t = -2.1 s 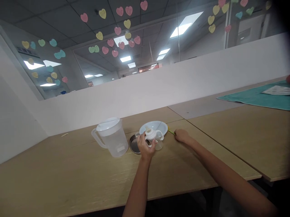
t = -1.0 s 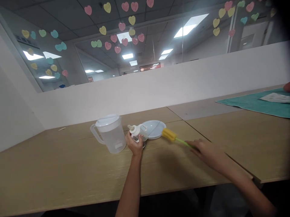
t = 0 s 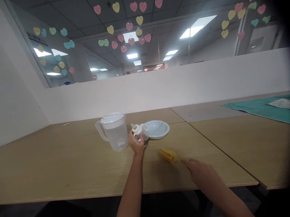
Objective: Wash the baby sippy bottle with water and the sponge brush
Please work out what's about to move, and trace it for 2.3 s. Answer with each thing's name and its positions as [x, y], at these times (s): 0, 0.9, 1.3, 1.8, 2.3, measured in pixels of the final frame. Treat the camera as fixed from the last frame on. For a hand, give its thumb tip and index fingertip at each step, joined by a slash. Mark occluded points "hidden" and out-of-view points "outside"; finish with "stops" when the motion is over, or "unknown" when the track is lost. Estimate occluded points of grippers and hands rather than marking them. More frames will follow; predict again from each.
baby sippy bottle with white handles: [139, 132] [132, 131] [133, 131] stops
yellow sponge brush with green handle: [176, 159] [188, 159] [157, 157] [179, 151] [161, 173]
left hand: [141, 133]/[133, 129] [136, 132]/[125, 129] [137, 132]/[126, 129] [138, 132]/[129, 128] [139, 132]/[130, 128]
right hand: [193, 168]/[181, 165] [205, 172]/[191, 162] [170, 167]/[162, 160] [194, 162]/[184, 156] [183, 187]/[167, 177]

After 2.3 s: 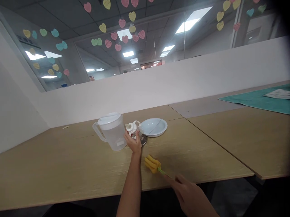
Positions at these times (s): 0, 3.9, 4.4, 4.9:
yellow sponge brush with green handle: [160, 170] hidden hidden [172, 162]

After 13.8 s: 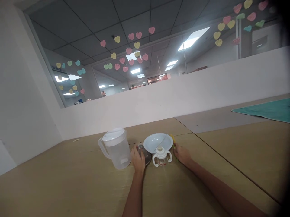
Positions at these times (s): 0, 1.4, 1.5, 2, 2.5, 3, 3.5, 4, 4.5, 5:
clear plastic bottle cap: [140, 149] [141, 151] [141, 151] [143, 144] [152, 147] [155, 147] [160, 147] [159, 146] [162, 146] [162, 147]
left hand: [141, 152]/[138, 144] [143, 154]/[140, 147] [144, 154]/[140, 147] [146, 147]/[138, 141] [156, 152]/[147, 143] [156, 151]/[149, 143] [161, 153]/[157, 142] [160, 151]/[154, 141] [167, 157]/[156, 142] [167, 157]/[156, 142]
right hand: [175, 149]/[175, 146] [173, 149]/[174, 147] [173, 149]/[174, 148] [173, 149]/[174, 147] [173, 148]/[174, 147] [173, 148]/[174, 147] [172, 148]/[173, 147] [172, 147]/[174, 148] [171, 144]/[167, 142] [168, 150]/[164, 142]

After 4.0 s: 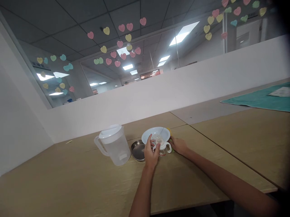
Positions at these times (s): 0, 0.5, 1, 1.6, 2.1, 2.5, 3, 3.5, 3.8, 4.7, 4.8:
left hand: [158, 144]/[151, 135] [165, 149]/[153, 135] [165, 149]/[154, 135] [165, 149]/[154, 136] [165, 148]/[155, 136] [164, 148]/[158, 141] [165, 147]/[154, 134] [165, 147]/[155, 134] [164, 147]/[155, 135] [167, 149]/[153, 134] [166, 149]/[153, 134]
right hand: [168, 139]/[171, 140] [169, 136]/[164, 134] [166, 142]/[161, 135] [166, 141]/[162, 136] [166, 141]/[163, 136] [166, 142]/[163, 136] [167, 140]/[163, 135] [166, 140]/[163, 135] [166, 139]/[162, 135] [161, 142]/[160, 136] [161, 142]/[159, 136]

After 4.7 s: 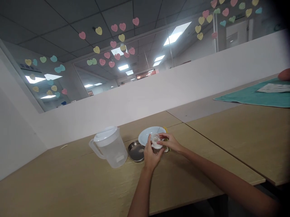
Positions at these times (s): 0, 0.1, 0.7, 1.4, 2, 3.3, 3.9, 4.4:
right hand: [157, 142]/[156, 136] [157, 142]/[155, 136] [158, 142]/[154, 136] [158, 144]/[152, 137] [158, 144]/[153, 137] [157, 139]/[156, 141] [158, 138]/[158, 141] [158, 136]/[156, 140]

